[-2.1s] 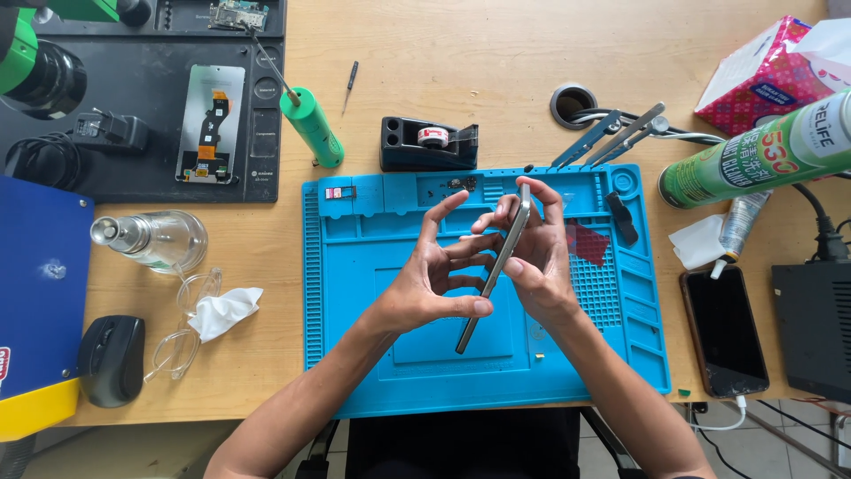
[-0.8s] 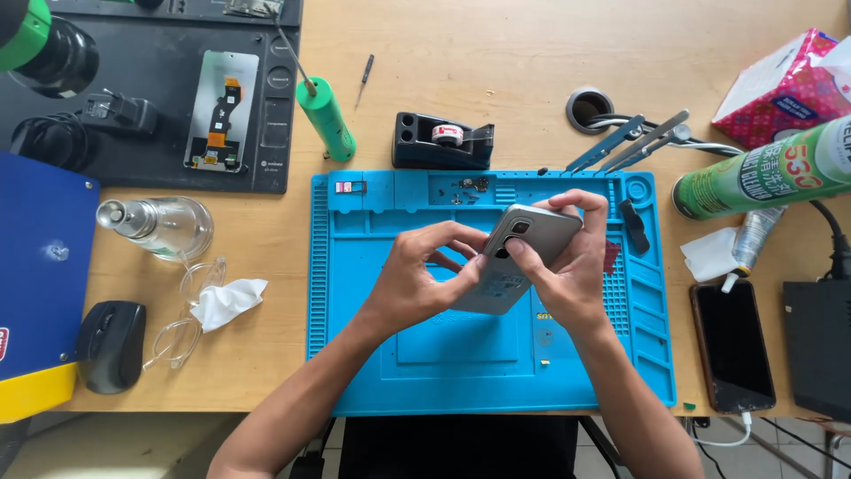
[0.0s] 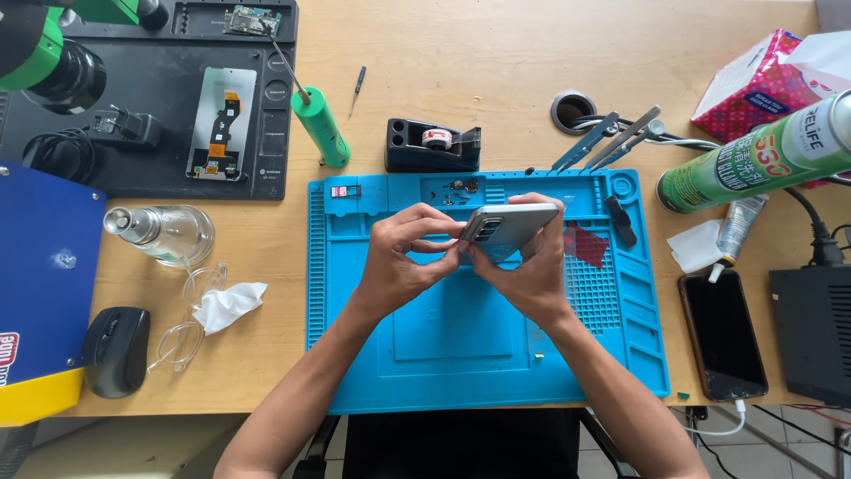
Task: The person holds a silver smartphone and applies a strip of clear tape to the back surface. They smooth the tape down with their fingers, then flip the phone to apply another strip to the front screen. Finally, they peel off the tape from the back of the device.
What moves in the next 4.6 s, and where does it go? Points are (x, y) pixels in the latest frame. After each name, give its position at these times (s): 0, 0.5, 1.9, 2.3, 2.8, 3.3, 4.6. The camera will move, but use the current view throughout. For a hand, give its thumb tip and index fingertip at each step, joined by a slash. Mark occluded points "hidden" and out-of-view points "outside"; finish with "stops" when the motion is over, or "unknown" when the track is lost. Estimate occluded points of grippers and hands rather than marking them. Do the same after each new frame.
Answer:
silver smartphone: (507, 234) (504, 235) (500, 237) (504, 239) (507, 243) (531, 224) (541, 222)
left hand: (464, 247)/(472, 224) (463, 249)/(471, 225) (454, 252)/(465, 205) (464, 240)/(466, 233) (479, 261)/(477, 263) (467, 239)/(470, 228) (475, 258)/(476, 245)
right hand: (469, 257)/(519, 199) (470, 255)/(520, 204) (468, 255)/(509, 210) (477, 246)/(506, 208) (503, 235)/(505, 209) (532, 204)/(540, 185) (517, 219)/(542, 181)

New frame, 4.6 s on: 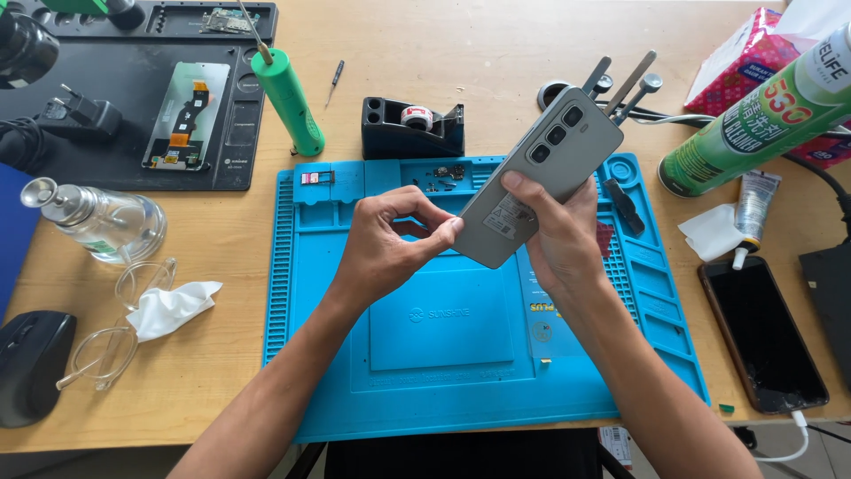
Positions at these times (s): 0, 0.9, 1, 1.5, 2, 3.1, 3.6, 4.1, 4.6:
silver smartphone: (535, 181) (494, 211) (493, 212) (489, 208) (476, 208) (473, 204) (467, 202) (461, 198) (460, 189)
left hand: (460, 230)/(461, 216) (450, 228)/(459, 195) (451, 230)/(459, 196) (446, 222)/(452, 200) (437, 216)/(442, 195) (434, 213)/(438, 195) (427, 207)/(432, 190) (423, 206)/(427, 191) (422, 198)/(425, 183)
right hand: (507, 178)/(532, 138) (453, 231)/(497, 165) (453, 232)/(497, 166) (449, 228)/(491, 164) (453, 235)/(475, 162) (463, 226)/(482, 144) (486, 218)/(492, 153) (489, 214)/(486, 189) (490, 204)/(489, 179)

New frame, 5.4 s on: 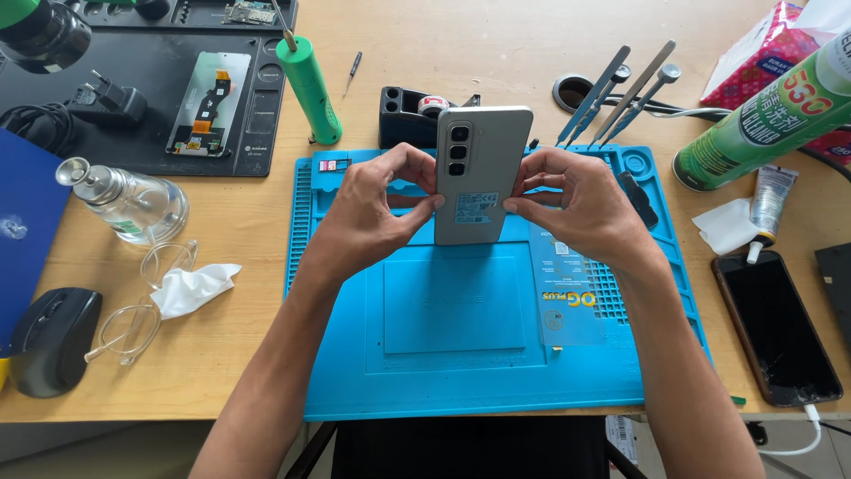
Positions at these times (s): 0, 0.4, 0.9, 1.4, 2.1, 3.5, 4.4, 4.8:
silver smartphone: (479, 176) (478, 175) (479, 174) (478, 176) (480, 185) (474, 216) stops
left hand: (443, 204)/(445, 178) (441, 209)/(443, 181) (443, 217)/(445, 188) (444, 224)/(445, 198) (446, 236)/(444, 212) (465, 211)/(464, 195) (469, 212)/(467, 198) (464, 207)/(469, 200)
right hand: (512, 208)/(504, 171) (509, 213)/(500, 175) (508, 217)/(496, 183) (508, 224)/(495, 192) (503, 232)/(492, 204) (508, 207)/(493, 195) (533, 214)/(520, 199) (513, 212)/(510, 196)

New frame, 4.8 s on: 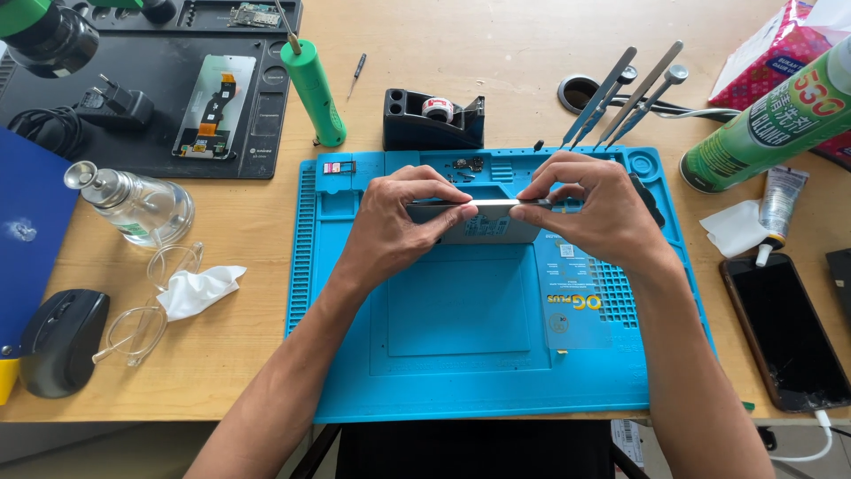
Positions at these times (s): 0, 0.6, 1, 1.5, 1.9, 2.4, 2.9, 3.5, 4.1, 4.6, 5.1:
silver smartphone: (479, 218) (479, 218) (480, 219) (479, 218) (479, 219) (478, 219) (478, 218) (497, 208) (488, 211) (479, 212) (435, 205)
left hand: (468, 209)/(473, 202) (473, 213)/(473, 199) (473, 211)/(473, 199) (472, 211)/(473, 200) (471, 211)/(472, 200) (471, 210)/(471, 200) (466, 218)/(474, 202) (470, 208)/(473, 196) (475, 209)/(473, 199) (470, 215)/(472, 197) (433, 182)/(411, 142)
right hand: (518, 214)/(514, 198) (505, 214)/(503, 201) (506, 212)/(504, 201) (504, 208)/(503, 202) (533, 213)/(512, 201) (517, 211)/(510, 201) (497, 211)/(489, 200) (522, 204)/(514, 195) (500, 203)/(509, 197) (491, 206)/(508, 200) (485, 202)/(476, 193)

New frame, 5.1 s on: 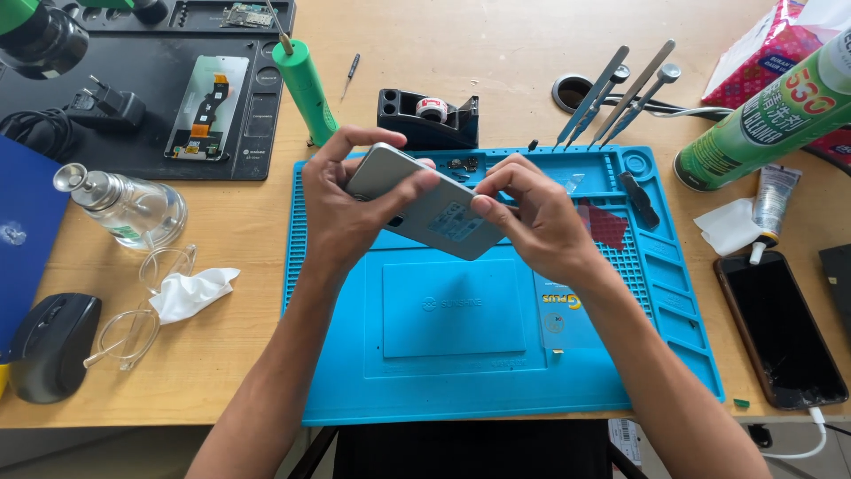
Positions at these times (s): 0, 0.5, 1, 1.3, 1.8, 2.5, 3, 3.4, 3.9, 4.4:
silver smartphone: (429, 206) (401, 210) (407, 218) (412, 226) (425, 235) (442, 258) (446, 271) (449, 278) stops
left hand: (427, 183)/(404, 143) (311, 155)/(386, 126) (347, 153)/(412, 135) (334, 148)/(425, 137) (347, 153)/(441, 148) (370, 163)/(490, 162) (381, 176)/(507, 181) (384, 176)/(510, 187) (377, 161)/(490, 182) (399, 169)/(486, 170)
right hand: (479, 203)/(470, 194) (452, 214)/(443, 217) (451, 213)/(451, 233) (452, 212)/(450, 234) (461, 207)/(460, 226) (484, 189)/(491, 187) (476, 196)/(497, 181) (546, 161)/(542, 146) (596, 128)/(627, 122) (618, 112)/(638, 113)

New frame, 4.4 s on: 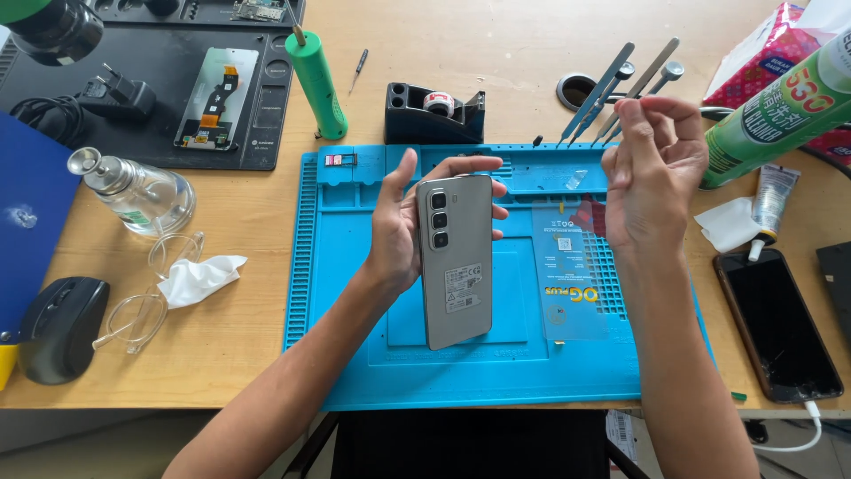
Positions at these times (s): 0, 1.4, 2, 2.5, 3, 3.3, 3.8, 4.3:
silver smartphone: (456, 261) (455, 295) (459, 298) (459, 298) (455, 299) (450, 278) (446, 267) (450, 263)
left hand: (409, 156)/(494, 159) (363, 110)/(411, 142) (415, 139)/(425, 147) (442, 160)/(445, 165) (445, 177)/(444, 165) (442, 171)/(441, 160) (442, 173)/(444, 160) (448, 193)/(459, 170)
right hand: (624, 104)/(643, 105) (499, 339)/(470, 256) (596, 268)/(601, 232) (597, 267)/(600, 255) (465, 336)/(451, 260) (456, 314)/(443, 247) (452, 302)/(440, 236) (567, 316)/(567, 246)

